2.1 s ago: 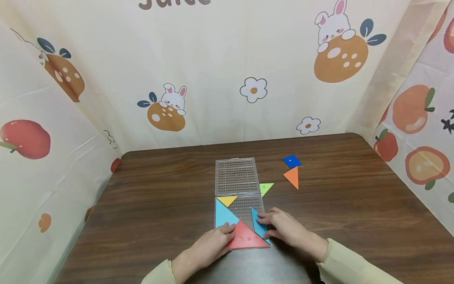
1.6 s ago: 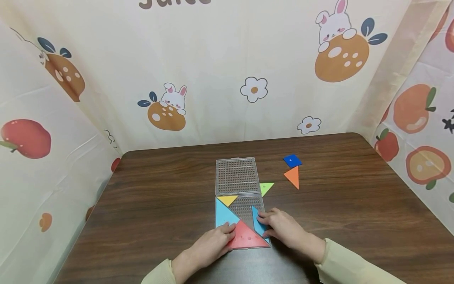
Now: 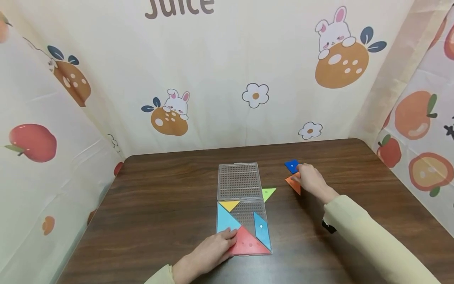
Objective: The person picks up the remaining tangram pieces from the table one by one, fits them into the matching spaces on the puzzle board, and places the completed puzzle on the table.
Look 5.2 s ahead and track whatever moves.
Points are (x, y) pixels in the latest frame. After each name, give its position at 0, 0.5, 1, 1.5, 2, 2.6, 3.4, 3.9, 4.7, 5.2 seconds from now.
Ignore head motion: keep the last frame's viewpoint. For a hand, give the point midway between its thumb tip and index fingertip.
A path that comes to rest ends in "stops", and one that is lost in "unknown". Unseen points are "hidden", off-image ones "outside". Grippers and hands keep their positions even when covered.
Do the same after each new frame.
dark blue square tangram piece: (292, 166) (293, 166) (293, 166) (293, 165) (291, 167) (292, 168) (291, 170) (285, 179) stops
right hand: (297, 177) (299, 170) (298, 169) (297, 168) (296, 171) (297, 170) (296, 169) (290, 182) stops

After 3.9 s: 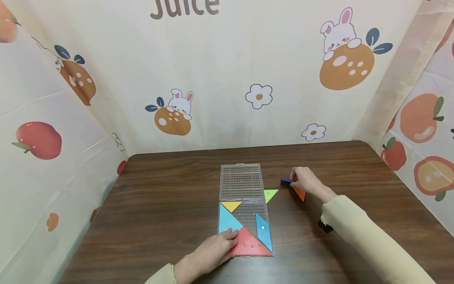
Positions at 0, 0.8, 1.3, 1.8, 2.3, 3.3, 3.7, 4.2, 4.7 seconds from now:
dark blue square tangram piece: (287, 181) (287, 183) (287, 183) (286, 183) (284, 185) (264, 201) (255, 207) (248, 210) (245, 211)
right hand: (293, 183) (291, 184) (290, 183) (289, 184) (287, 187) (266, 203) (256, 210) (248, 213) (246, 214)

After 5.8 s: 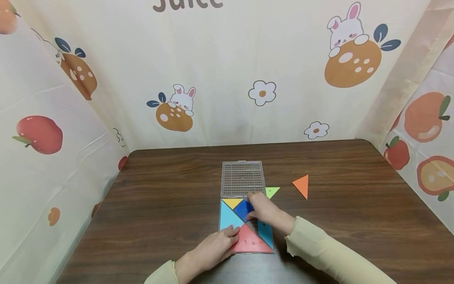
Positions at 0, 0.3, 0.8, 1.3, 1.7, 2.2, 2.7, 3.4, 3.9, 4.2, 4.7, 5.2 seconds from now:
right hand: (247, 213) (246, 213) (245, 211) (254, 204) (267, 197) (271, 196) (269, 197) (271, 199) (275, 196) (276, 194) (278, 191) (281, 190)

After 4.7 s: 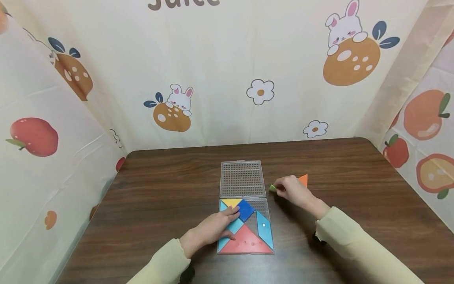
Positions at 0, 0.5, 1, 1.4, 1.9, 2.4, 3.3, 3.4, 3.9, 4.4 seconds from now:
green triangle tangram piece: (273, 189) (275, 190) (274, 192) (270, 198) (263, 208) (256, 215) (252, 221) stops
right hand: (277, 191) (280, 190) (279, 192) (276, 197) (268, 208) (260, 216) (255, 223) stops

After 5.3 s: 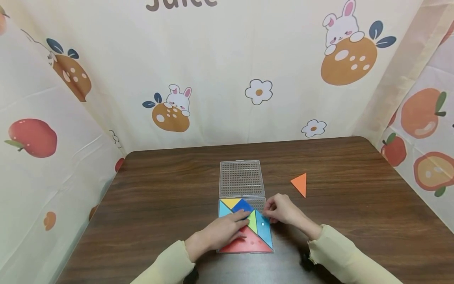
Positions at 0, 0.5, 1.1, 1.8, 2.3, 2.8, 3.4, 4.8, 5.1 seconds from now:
orange triangle tangram piece: (300, 184) (300, 184) (298, 186) (299, 188) (300, 191) (301, 191) (297, 192) (300, 195) (300, 195)
right hand: (265, 216) (285, 195) (300, 184) (299, 187) (300, 191) (301, 193) (298, 193) (302, 195) (302, 195)

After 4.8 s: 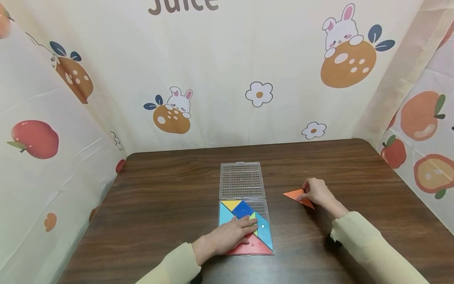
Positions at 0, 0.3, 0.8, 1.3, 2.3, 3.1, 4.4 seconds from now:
orange triangle tangram piece: (301, 196) (300, 197) (301, 197) (298, 198) (274, 204) (261, 205) (258, 206)
right hand: (302, 196) (303, 197) (305, 195) (303, 194) (281, 199) (267, 200) (264, 203)

